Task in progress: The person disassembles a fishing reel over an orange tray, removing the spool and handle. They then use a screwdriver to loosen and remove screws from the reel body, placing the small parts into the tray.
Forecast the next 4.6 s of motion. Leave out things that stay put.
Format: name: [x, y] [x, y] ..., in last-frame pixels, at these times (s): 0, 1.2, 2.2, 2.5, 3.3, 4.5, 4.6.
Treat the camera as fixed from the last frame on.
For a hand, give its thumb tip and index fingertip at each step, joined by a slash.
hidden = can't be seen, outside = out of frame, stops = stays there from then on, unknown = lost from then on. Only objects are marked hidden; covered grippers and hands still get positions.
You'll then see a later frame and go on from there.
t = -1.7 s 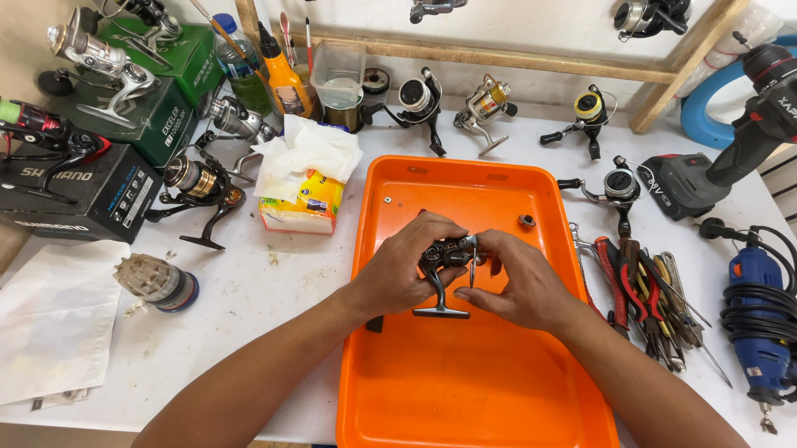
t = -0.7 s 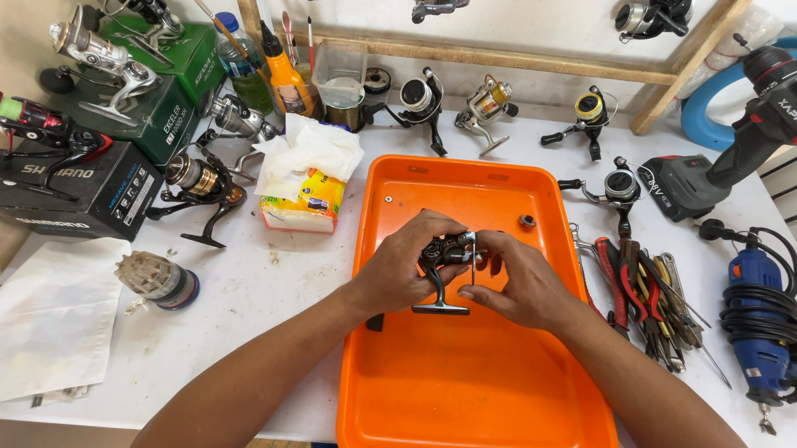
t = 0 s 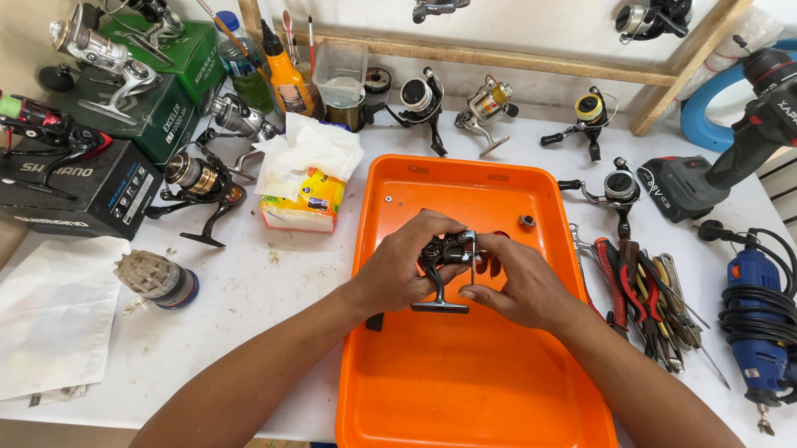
black fishing reel body: [432, 259] [436, 268] [400, 229] [401, 230] [409, 248] [412, 206] [419, 200]
black reel rotor with wire bail: [461, 249] [466, 257] [426, 217] [426, 219] [453, 246] [513, 203] [510, 203]
small rotor nut: hidden hidden [505, 259] [497, 268] hidden [480, 280] [480, 280]
left hand: [465, 265]/[462, 227] [468, 281]/[468, 236] [437, 229]/[427, 196] [437, 231]/[427, 198] [451, 251]/[458, 224] [406, 216]/[403, 152] [419, 213]/[413, 151]
right hand: [464, 292]/[473, 246] [472, 263]/[474, 254] [514, 260]/[501, 256] [496, 269]/[490, 265] [484, 291]/[477, 204] [517, 222]/[547, 170] [512, 224]/[544, 170]

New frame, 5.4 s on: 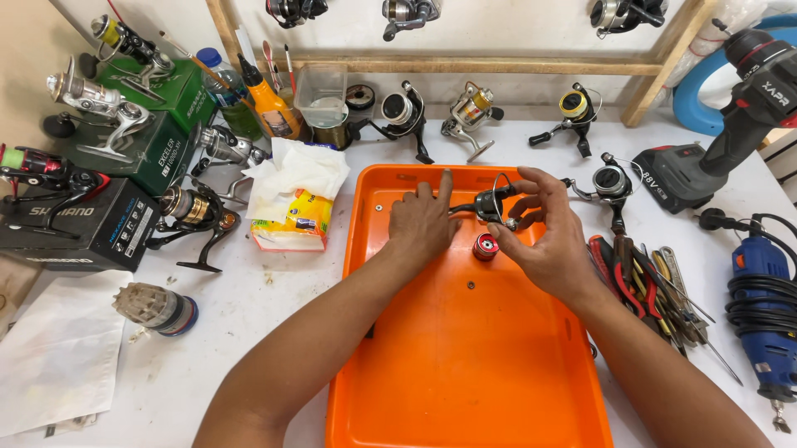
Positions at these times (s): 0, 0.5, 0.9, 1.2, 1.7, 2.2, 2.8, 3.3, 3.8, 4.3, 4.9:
black fishing reel body: [458, 209] [438, 210] stops
black reel rotor with wire bail: [491, 204] [472, 216] [437, 260] [434, 256] [442, 255] [445, 253] [438, 262] [433, 255] [410, 232] [397, 223] [387, 213]
left hand: [459, 221]/[444, 172] [443, 218]/[459, 186] [436, 276]/[446, 226] [437, 276]/[427, 238] [439, 270]/[429, 246] [435, 263]/[431, 243] [444, 277]/[440, 246] [438, 268]/[434, 238] [419, 248]/[408, 216] [405, 236]/[397, 214] [401, 222]/[386, 209]
right hand: [492, 230]/[526, 169] [475, 255]/[499, 179] [454, 287]/[444, 225] [457, 271]/[457, 214] [460, 261]/[456, 243] [461, 259]/[461, 242] [456, 267]/[454, 238] [475, 240]/[475, 236] [501, 217]/[495, 229] [571, 201]/[574, 214] [598, 237]/[596, 237]

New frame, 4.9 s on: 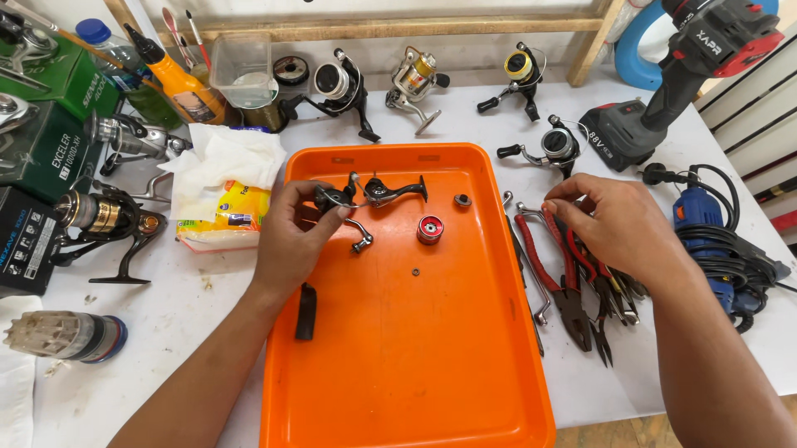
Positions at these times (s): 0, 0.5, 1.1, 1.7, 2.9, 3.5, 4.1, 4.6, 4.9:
black reel rotor with wire bail: [331, 200] [343, 208] [346, 211] [356, 214] [497, 286] [475, 279] [429, 275] [427, 267] [409, 277]
brown-handled screwdriver: [570, 218] [570, 218] [570, 218] [570, 218] [609, 210] [581, 211] stops
thin yellow-handled tool: hidden hidden hidden hidden [638, 273] [619, 260] [613, 249] stops
left hand: [347, 209]/[330, 196] [358, 218]/[344, 200] [360, 220]/[347, 201] [365, 225]/[355, 201] [486, 300]/[507, 276] [460, 291]/[485, 265] [424, 289]/[436, 265] [423, 284]/[435, 250] [401, 294]/[416, 260]
right hand: [552, 205]/[551, 206] [612, 226]/[620, 222] [570, 251]/[581, 215] [622, 227]/[623, 220] [619, 238]/[621, 226] [618, 230]/[593, 222] [625, 205]/[628, 204] [598, 200]/[603, 206] [621, 157]/[623, 158]

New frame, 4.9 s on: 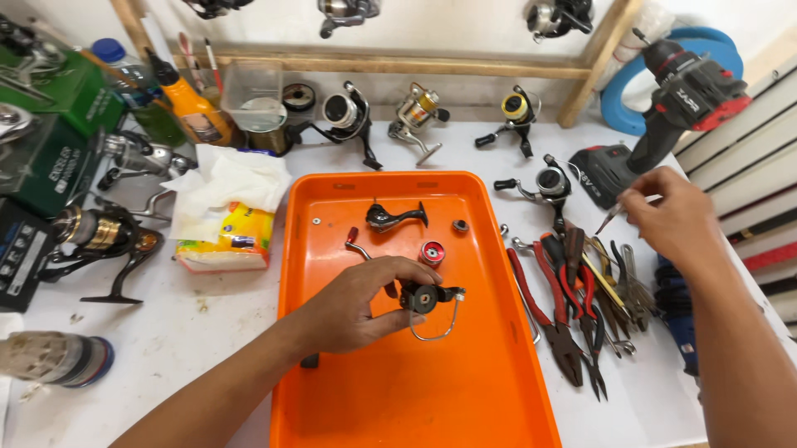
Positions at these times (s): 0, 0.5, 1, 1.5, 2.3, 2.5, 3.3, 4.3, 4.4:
black reel rotor with wire bail: [423, 297] [397, 307] [391, 313] stops
metal tweezers: [610, 217] [435, 280] [439, 291] [433, 293] [440, 289] [439, 290] [442, 287] stops
left hand: [415, 313]/[431, 281] [393, 325]/[408, 294] [392, 331]/[400, 294] stops
right hand: [628, 197]/[630, 197] [454, 269]/[464, 265] [462, 282]/[467, 272] [446, 293]/[450, 279] [427, 306]/[423, 291] [427, 308]/[424, 296] [433, 300]/[430, 289] stops

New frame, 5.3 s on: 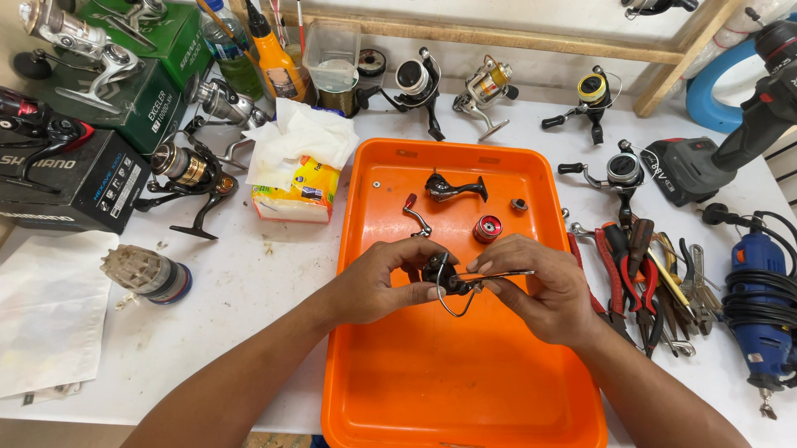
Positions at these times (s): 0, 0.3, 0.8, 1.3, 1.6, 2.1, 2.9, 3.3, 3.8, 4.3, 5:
black reel rotor with wire bail: [442, 273] [441, 265] [452, 305] [447, 303] [442, 303] [439, 309] [426, 306] stops
metal tweezers: [498, 275] [507, 248] [486, 255] [505, 228] [503, 225] [498, 228] [487, 248] [495, 245] [491, 246] [493, 236] [441, 198]
small metal washer: hidden [478, 244] [468, 250] [495, 257] [485, 252] [472, 255] [449, 269] [441, 252] [449, 269] [458, 256] hidden
left hand: [442, 294]/[452, 261] [442, 287]/[447, 255] [452, 323]/[459, 291] [445, 323]/[452, 293] [437, 322]/[445, 294] [433, 298]/[455, 262] [447, 268]/[437, 266] [441, 262]/[440, 253] [444, 275]/[449, 268] [434, 256]/[435, 267] [360, 190]/[362, 199]
right hand: [482, 280]/[481, 272] [498, 250]/[499, 242] [483, 262]/[481, 257] [510, 227]/[500, 212] [506, 227]/[499, 211] [499, 234]/[498, 217] [483, 257]/[487, 240] [493, 256]/[499, 239] [491, 253]/[495, 238] [497, 237]/[498, 229] [440, 203]/[440, 191]

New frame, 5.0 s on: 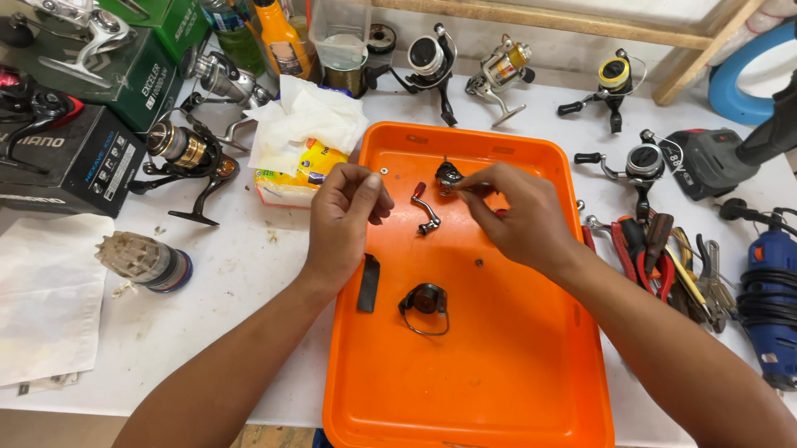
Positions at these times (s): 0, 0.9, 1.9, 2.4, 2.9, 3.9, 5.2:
black reel rotor with wire bail: [426, 300] [426, 300] [434, 295] [452, 289] [449, 277] [433, 263] [428, 255]
metal tweezers: [463, 188] [423, 186] [483, 295] [491, 306] stops
orange and black screwdriver: [633, 235] [633, 235] [633, 235] [633, 235] [633, 235] [631, 225] [791, 107]
left hand: [376, 177]/[378, 187] [386, 182]/[387, 197] [439, 309]/[445, 294] [464, 309]/[474, 276] [461, 303]/[472, 260] [433, 232]/[462, 251] [425, 237]/[441, 249]
right hand: [459, 193]/[460, 179] [425, 190]/[421, 177] [490, 311]/[468, 277] [483, 286]/[496, 293] [491, 279]/[493, 292] [621, 227]/[654, 219] outside

